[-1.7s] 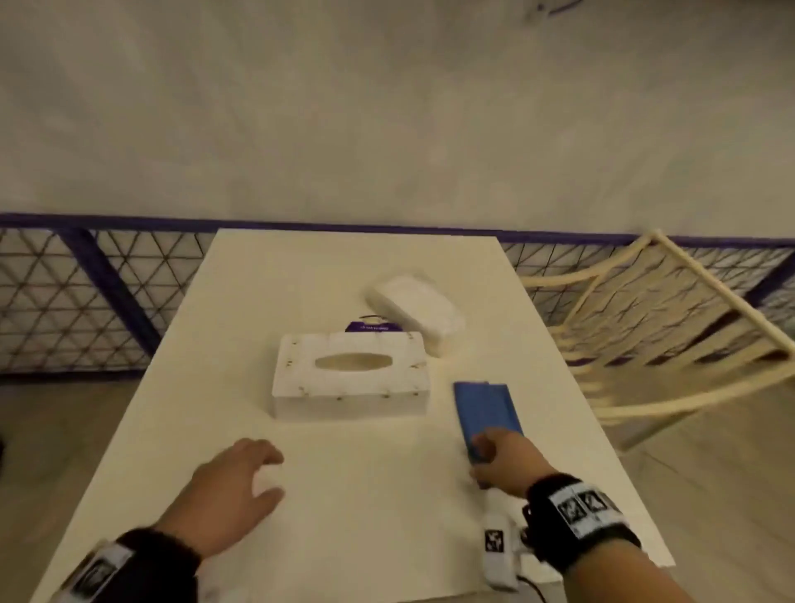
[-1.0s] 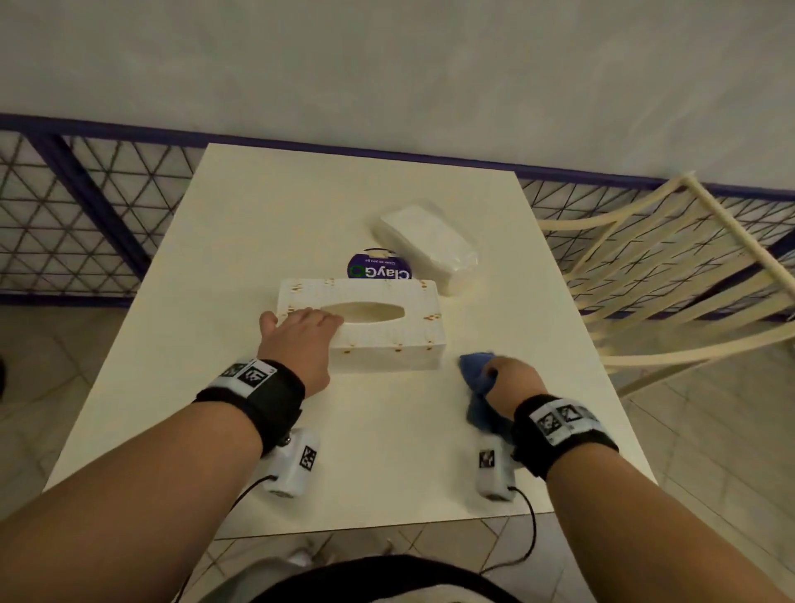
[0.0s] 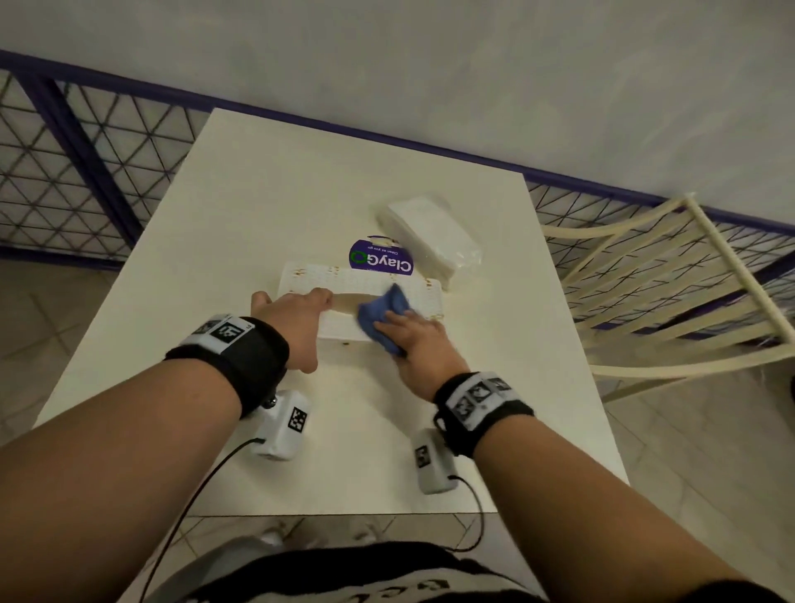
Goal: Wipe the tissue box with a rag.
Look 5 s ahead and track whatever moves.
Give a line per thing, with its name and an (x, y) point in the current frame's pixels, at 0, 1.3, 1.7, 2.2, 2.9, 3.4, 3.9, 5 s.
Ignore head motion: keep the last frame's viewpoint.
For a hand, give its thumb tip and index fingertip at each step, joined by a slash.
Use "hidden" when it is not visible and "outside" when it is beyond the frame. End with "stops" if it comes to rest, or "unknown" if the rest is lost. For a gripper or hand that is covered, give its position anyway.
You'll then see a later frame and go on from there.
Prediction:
white tissue box: (360, 305) (362, 313) (362, 329) (348, 315) (348, 318) (361, 332) (367, 327) (353, 322)
blue rag: (384, 317) (373, 318) (469, 301) (408, 303) (408, 318) (398, 379) (413, 339) (384, 304)
left hand: (312, 357)/(329, 298) (344, 361)/(341, 313) (327, 357)/(353, 309) (349, 344)/(368, 336) (355, 357)/(371, 337) (342, 362)/(376, 345) (369, 387)/(340, 324) (362, 395)/(333, 341)
right hand: (392, 352)/(375, 322) (364, 354)/(364, 328) (475, 295)/(467, 293) (393, 328)/(416, 292) (376, 336)/(404, 304) (394, 386)/(393, 382) (409, 326)/(406, 325) (363, 330)/(380, 290)

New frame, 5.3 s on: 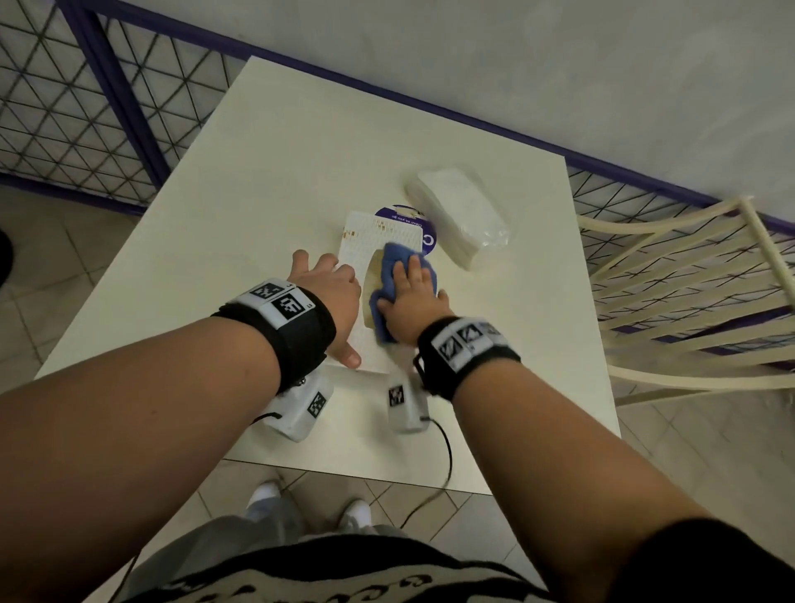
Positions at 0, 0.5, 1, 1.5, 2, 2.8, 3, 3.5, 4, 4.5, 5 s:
white tissue box: (370, 286) (382, 289) (376, 317) (379, 313) (383, 313) (381, 315) (363, 321) (372, 317) (363, 323) (384, 306) (376, 306)
blue rag: (402, 281) (396, 373) (437, 289) (432, 285) (442, 291) (374, 281) (405, 272) (415, 263) (365, 295) (330, 300) (321, 323)
left hand: (367, 360)/(346, 300) (357, 366)/(351, 293) (341, 364)/(324, 307) (340, 367)/(324, 316) (338, 366)/(324, 316) (341, 364)/(329, 304) (342, 364)/(329, 296) (344, 363)/(329, 297) (345, 361)/(313, 280) (338, 382)/(307, 309) (330, 374)/(297, 290)
right hand: (381, 300)/(398, 264) (392, 374)/(382, 356) (437, 281)/(447, 271) (421, 290)/(446, 260) (413, 298)/(439, 271) (350, 308)/(372, 267) (384, 287)/(399, 259) (410, 272)/(425, 245) (369, 292)/(369, 288) (308, 342)/(302, 296) (312, 354)/(290, 318)

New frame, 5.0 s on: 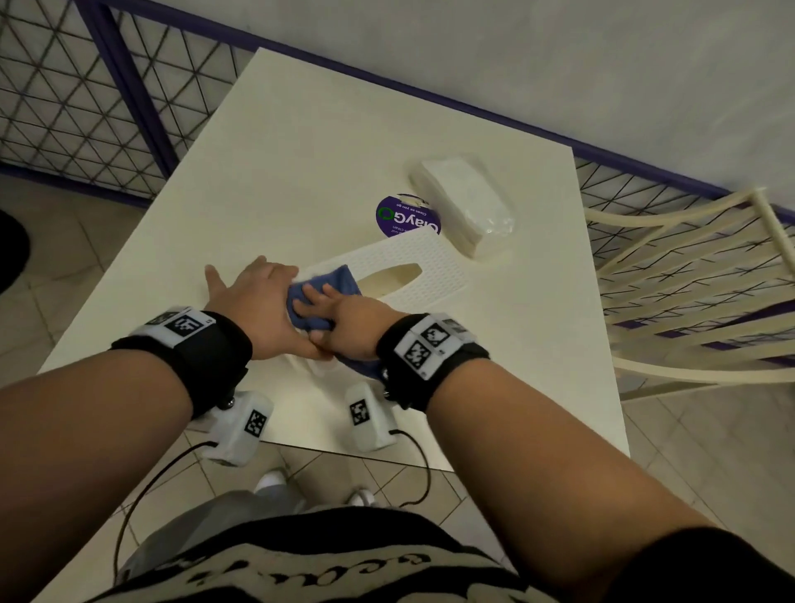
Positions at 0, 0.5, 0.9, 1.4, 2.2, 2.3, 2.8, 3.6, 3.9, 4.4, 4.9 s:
white tissue box: (379, 288) (379, 291) (375, 292) (370, 296) (365, 293) (365, 293) (374, 292) (400, 237) (398, 280) (390, 278) (395, 245)
blue rag: (325, 305) (348, 333) (449, 284) (402, 279) (396, 259) (400, 261) (414, 303) (394, 300) (454, 239) (438, 245) (421, 261)
left hand: (333, 353)/(302, 273) (333, 353)/(296, 270) (333, 353)/(296, 269) (335, 352)/(296, 269) (334, 351)/(295, 266) (336, 351)/(294, 265) (349, 328)/(320, 259) (384, 237)/(385, 214) (386, 274)/(403, 246) (381, 271)/(400, 238) (386, 259)/(405, 223)
right hand: (316, 335)/(295, 300) (349, 354)/(322, 328) (450, 295)/(449, 276) (405, 266)/(393, 261) (382, 279)/(382, 241) (383, 275)/(387, 238) (419, 292)/(403, 275) (387, 300)/(391, 251) (445, 221)/(465, 191) (418, 231)/(434, 191) (391, 267)/(413, 210)

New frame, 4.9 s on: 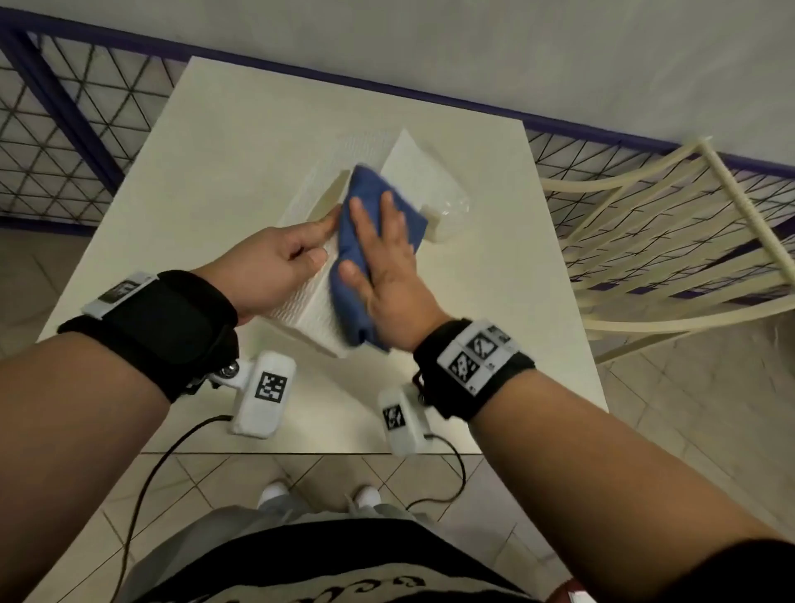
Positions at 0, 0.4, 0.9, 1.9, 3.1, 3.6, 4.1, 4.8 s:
white tissue box: (342, 239) (344, 284) (294, 248) (323, 227) (333, 221) (345, 240) (342, 242) (407, 229)
blue rag: (370, 251) (417, 226) (382, 255) (360, 223) hidden (430, 227) (422, 236) (304, 227)
left hand: (333, 254)/(350, 216) (326, 301)/(359, 256) (353, 314)/(356, 214) (358, 261)/(330, 189) (306, 271)/(278, 188) (309, 286)/(280, 210) (309, 288)/(283, 217) (329, 283)/(313, 215)
right hand: (341, 261)/(355, 201) (409, 166)/(409, 179) (400, 211)/(390, 226) (352, 160)/(362, 131) unknown

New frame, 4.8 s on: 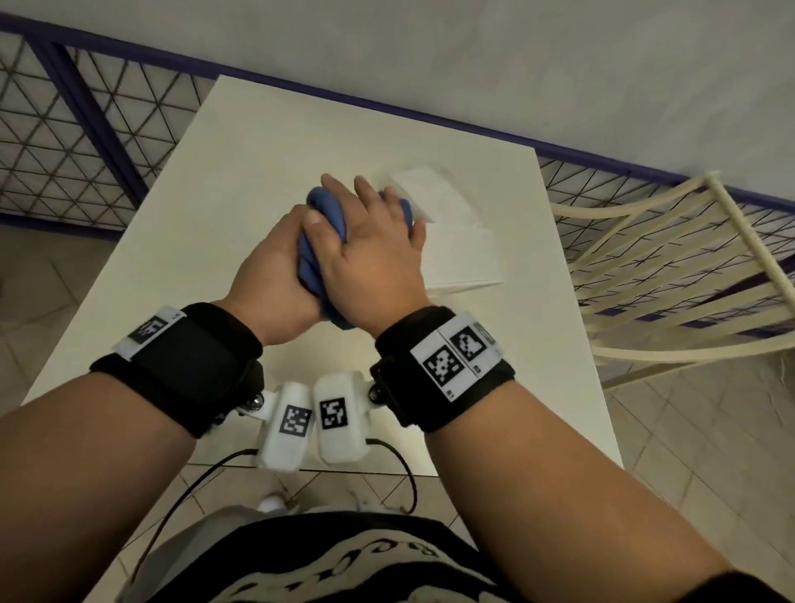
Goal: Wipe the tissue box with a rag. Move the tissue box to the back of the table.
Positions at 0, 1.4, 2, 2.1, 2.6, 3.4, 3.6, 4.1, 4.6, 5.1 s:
white tissue box: (429, 255) (362, 261) (334, 224) (330, 229) (333, 225) (334, 247) (275, 275) (325, 270) (317, 261) (313, 262)
blue rag: (329, 249) (439, 266) (392, 221) (371, 226) (389, 219) (458, 265) (460, 325) (443, 338) (421, 358) (421, 358)
left hand: (351, 304)/(339, 238) (353, 311)/(356, 183) (349, 249)/(343, 189) (363, 251)/(347, 193) (344, 264)/(332, 199) (325, 289)/(323, 213) (326, 322)/(344, 258) (366, 318)/(386, 296) (330, 356)/(333, 345) (327, 373)/(327, 342)
right hand: (320, 208)/(325, 178) (441, 240)/(436, 252) (419, 156)/(404, 171) (366, 161)/(376, 140) (408, 158)/(405, 155) (464, 228)/(456, 241) (460, 291)/(457, 286) (417, 366)/(439, 307) (338, 307)/(339, 257) (319, 309)/(317, 262)

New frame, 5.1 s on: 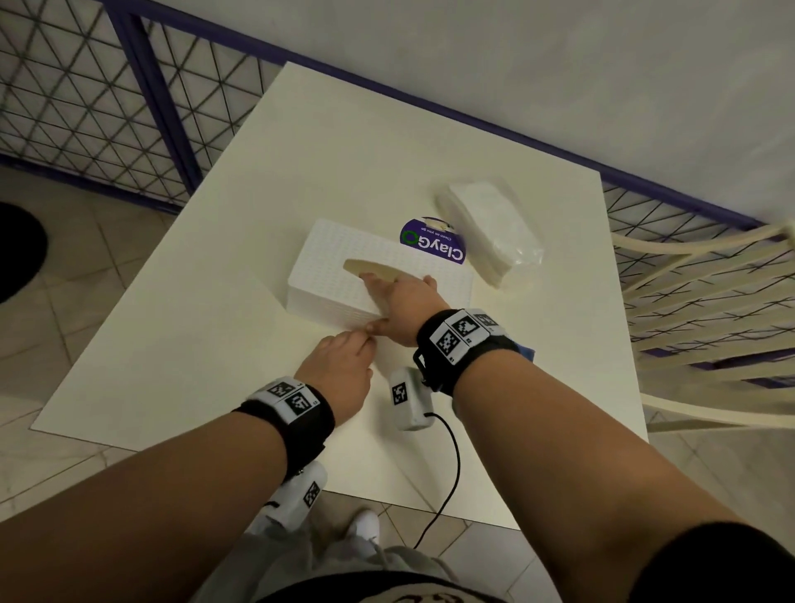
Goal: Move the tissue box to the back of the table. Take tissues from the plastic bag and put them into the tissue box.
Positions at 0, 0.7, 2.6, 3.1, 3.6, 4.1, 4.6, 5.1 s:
white tissue box: (373, 280) (375, 279) (336, 184) stops
plastic bag of tissues: (492, 231) (492, 231) (481, 209) (400, 218) (227, 326) (199, 374) stops
left hand: (362, 389)/(366, 356) (363, 370)/(367, 370) unknown
right hand: (365, 324)/(368, 272) (372, 322)/(370, 278) (479, 236)/(484, 210) (452, 223)/(449, 197) (312, 363)/(292, 336) (276, 345)/(274, 335) (297, 333)/(304, 340) (267, 310)/(293, 344)

